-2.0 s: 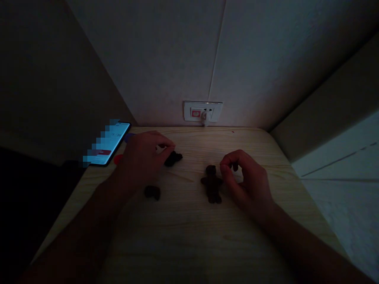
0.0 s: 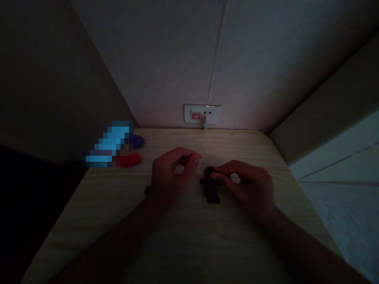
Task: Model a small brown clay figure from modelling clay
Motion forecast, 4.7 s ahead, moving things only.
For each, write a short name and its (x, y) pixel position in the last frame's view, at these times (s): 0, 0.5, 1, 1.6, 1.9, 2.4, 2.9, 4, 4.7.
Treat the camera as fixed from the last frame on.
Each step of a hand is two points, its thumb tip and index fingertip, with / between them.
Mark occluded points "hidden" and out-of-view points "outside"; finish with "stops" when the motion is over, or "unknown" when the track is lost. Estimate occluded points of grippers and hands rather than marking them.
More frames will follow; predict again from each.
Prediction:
tiny piece of black clay: hidden (215, 178) (213, 174) (213, 171) (212, 172) (205, 163) (211, 170) hidden hidden
left hand: (196, 157)/(199, 162) (214, 177)/(215, 187) (215, 171)/(212, 182) (213, 172)/(214, 176) (213, 174)/(213, 175) (205, 163)/(203, 164) (211, 172)/(209, 177) (208, 172)/(207, 179) (172, 154)/(172, 156)
right hand: (211, 175)/(214, 173) (214, 187)/(213, 178) (214, 183)/(207, 179) (214, 177)/(209, 171) (215, 178)/(209, 173) (221, 170)/(220, 163) (213, 179)/(209, 174) (217, 179)/(217, 181) (221, 174)/(220, 176)

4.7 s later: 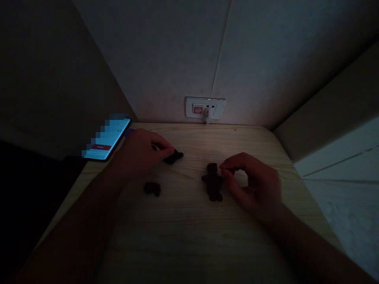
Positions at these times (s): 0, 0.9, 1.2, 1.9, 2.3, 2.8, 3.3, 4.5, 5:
left hand: (174, 150)/(173, 151) (175, 154)/(172, 145) (173, 154)/(170, 144) (164, 125)/(163, 125) (213, 113)/(212, 116) (214, 86)/(229, 93) (184, 7)/(209, 20) unknown
right hand: (225, 171)/(224, 173) (220, 172)/(218, 173) (221, 171)/(215, 171) (220, 170)/(219, 165) (226, 165)/(224, 166) (238, 150)/(229, 146) (217, 48)/(209, 42) unknown

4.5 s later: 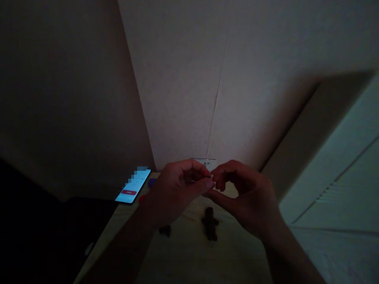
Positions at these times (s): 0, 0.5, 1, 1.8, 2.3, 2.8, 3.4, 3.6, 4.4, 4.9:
left hand: (218, 183)/(214, 181) (215, 181)/(220, 177) (218, 180)/(224, 179) (220, 188)/(221, 183) (215, 177)/(223, 173) (218, 175)/(218, 180) (217, 176)/(219, 186) stops
right hand: (204, 192)/(213, 181) (225, 172)/(224, 168) (226, 173)/(225, 169) (225, 174)/(223, 172) (221, 174)/(221, 171) (213, 190)/(218, 175) (215, 189)/(217, 178) (215, 189)/(214, 176) (217, 184)/(214, 177) (216, 189)/(215, 180)

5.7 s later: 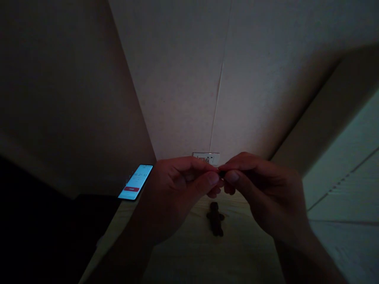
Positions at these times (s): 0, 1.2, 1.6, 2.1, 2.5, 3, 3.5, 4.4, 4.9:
left hand: (223, 175)/(227, 183) (221, 175)/(219, 169) (224, 177)/(223, 172) (224, 178)/(222, 172) (221, 173)/(221, 173) (220, 170)/(219, 174) (219, 169)/(219, 172) (219, 167)/(219, 178) (218, 169)/(217, 178)
right hand: (224, 175)/(218, 173) (222, 177)/(222, 174) (220, 180)/(225, 173) (221, 178)/(222, 175) (220, 183)/(221, 176) (219, 184)/(215, 176) (218, 182)/(217, 176) (215, 183)/(216, 174) (214, 185)/(215, 175)

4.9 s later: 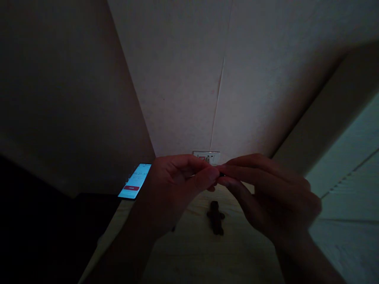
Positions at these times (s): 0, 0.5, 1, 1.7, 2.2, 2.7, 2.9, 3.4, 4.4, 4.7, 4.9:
brown clay figure: (216, 217) (216, 217) (216, 217) (216, 217) (216, 217) (216, 217) (216, 217) (216, 217) (214, 229) stops
tiny piece of black clay: (221, 174) (216, 167) (216, 166) (221, 172) (220, 172) (218, 169) (213, 166) (203, 202) (209, 214) stops
left hand: (220, 167)/(219, 177) (218, 162)/(224, 166) (217, 163)/(221, 167) (221, 168)/(230, 178) (220, 168)/(226, 180) (218, 166)/(220, 167) (215, 168)/(214, 163) (203, 203)/(201, 200) (207, 217)/(209, 214) stops
right hand: (215, 184)/(217, 174) (219, 171)/(215, 169) (221, 170)/(222, 165) (219, 179)/(219, 170) (216, 183)/(217, 172) (220, 173)/(222, 158) (224, 157)/(224, 151) (216, 214)/(219, 193) (211, 234)/(209, 208) stops

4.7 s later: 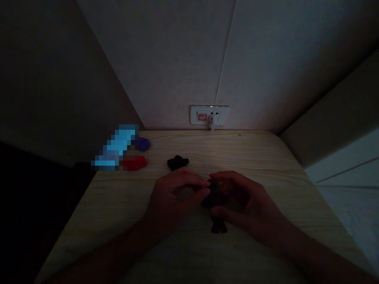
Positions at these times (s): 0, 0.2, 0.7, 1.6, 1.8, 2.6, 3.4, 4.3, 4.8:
tiny piece of black clay: (210, 187) (210, 187) (210, 189) (207, 186) (207, 186) (204, 179) (200, 177) (206, 186) (205, 186)
left hand: (207, 190)/(210, 187) (207, 190)/(209, 187) (206, 192)/(210, 188) (206, 188)/(205, 186) (206, 187)/(203, 187) (201, 183)/(204, 181) (199, 177)/(205, 177) (208, 190)/(206, 186) (205, 189)/(205, 187)

